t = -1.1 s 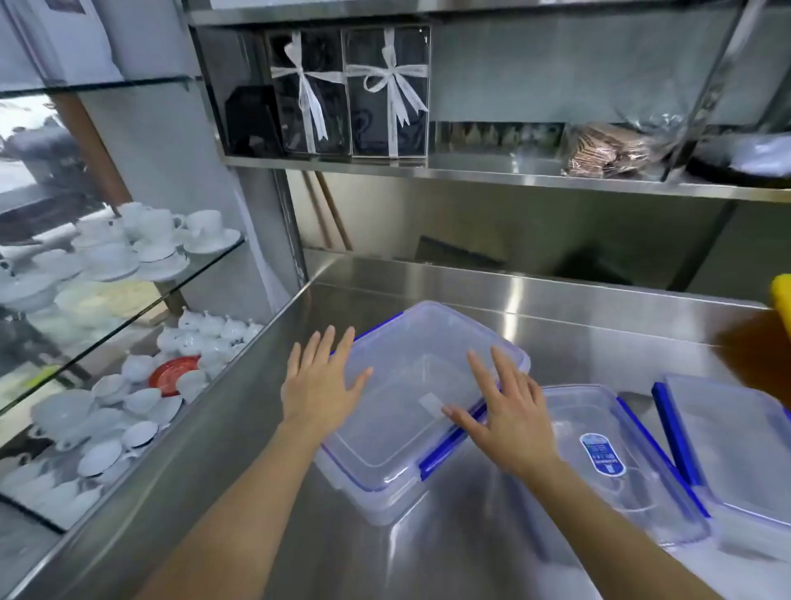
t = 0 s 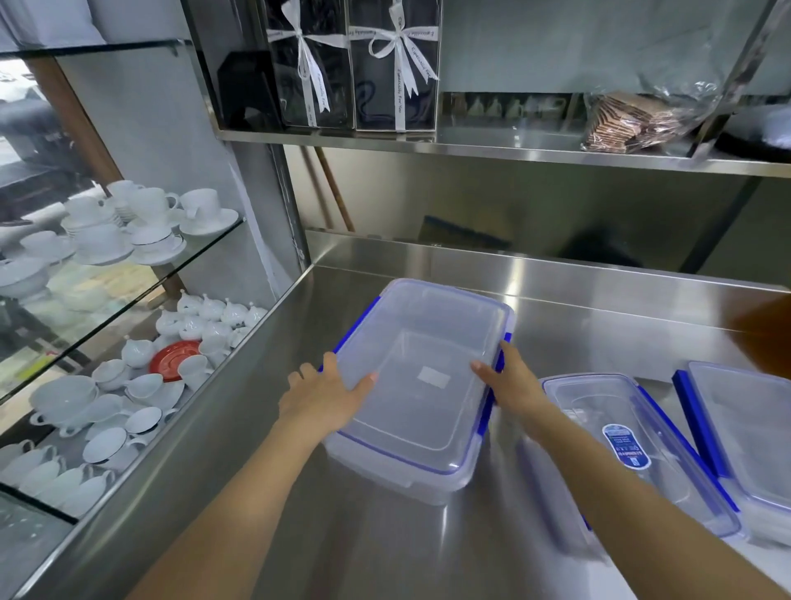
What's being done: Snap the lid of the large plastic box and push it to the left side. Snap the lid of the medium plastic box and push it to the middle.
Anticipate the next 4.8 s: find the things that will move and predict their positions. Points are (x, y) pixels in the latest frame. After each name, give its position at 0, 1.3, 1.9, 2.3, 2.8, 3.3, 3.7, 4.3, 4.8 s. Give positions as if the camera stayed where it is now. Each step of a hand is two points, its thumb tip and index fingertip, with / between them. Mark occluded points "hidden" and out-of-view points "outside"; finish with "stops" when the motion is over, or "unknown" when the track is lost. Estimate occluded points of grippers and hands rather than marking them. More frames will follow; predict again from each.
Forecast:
large clear plastic box with blue clips: (418, 380) (418, 309) (418, 308) (409, 307) stops
clear plastic box with blue clips and blue label: (635, 456) (635, 456) (635, 456) (635, 456) (611, 457) (590, 448) (583, 410) (556, 312) (556, 315)
left hand: (372, 371)/(330, 359) (377, 374)/(391, 313) (385, 358)/(388, 305) (531, 393)/(509, 364) (598, 454)/(576, 426) (610, 526)/(570, 401) (579, 478)/(572, 403) (551, 383)/(537, 316) (616, 362)/(590, 344)
right hand: (469, 358)/(488, 344) (450, 375)/(453, 310) (458, 361)/(465, 313) (617, 378)/(627, 375) (629, 436)/(661, 429) (610, 541)/(616, 422) (612, 493)/(615, 405) (565, 353)/(582, 320) (659, 350)/(681, 332)

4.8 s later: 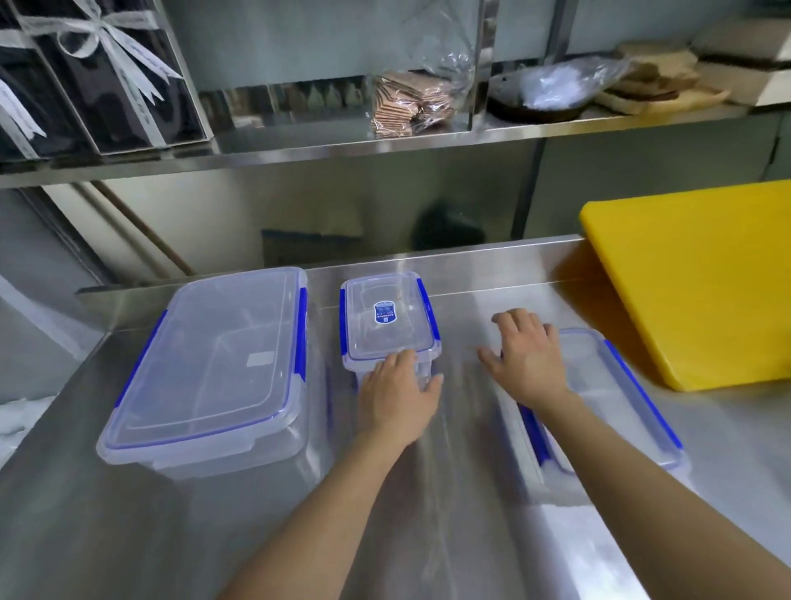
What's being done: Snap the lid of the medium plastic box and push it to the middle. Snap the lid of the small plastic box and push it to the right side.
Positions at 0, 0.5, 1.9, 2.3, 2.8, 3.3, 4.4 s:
clear plastic box with blue clips and blue label: (387, 323) (387, 323) (387, 323) (387, 323) (388, 319) (417, 314) (399, 319)
small plain clear plastic box with blue clips: (601, 408) (570, 399) (504, 309) (553, 303) (560, 305) stops
left hand: (438, 368)/(414, 352) (609, 475)/(568, 440) (516, 346)/(492, 312) (562, 338)/(541, 305) (368, 320)/(329, 315) (395, 324)/(377, 321) (233, 359)/(196, 335)
right hand: (476, 340)/(493, 313) (608, 403)/(626, 402) (539, 347)/(542, 294) (587, 344)/(594, 293) (428, 343)/(436, 297) (431, 339)/(440, 301) (237, 439)/(269, 348)

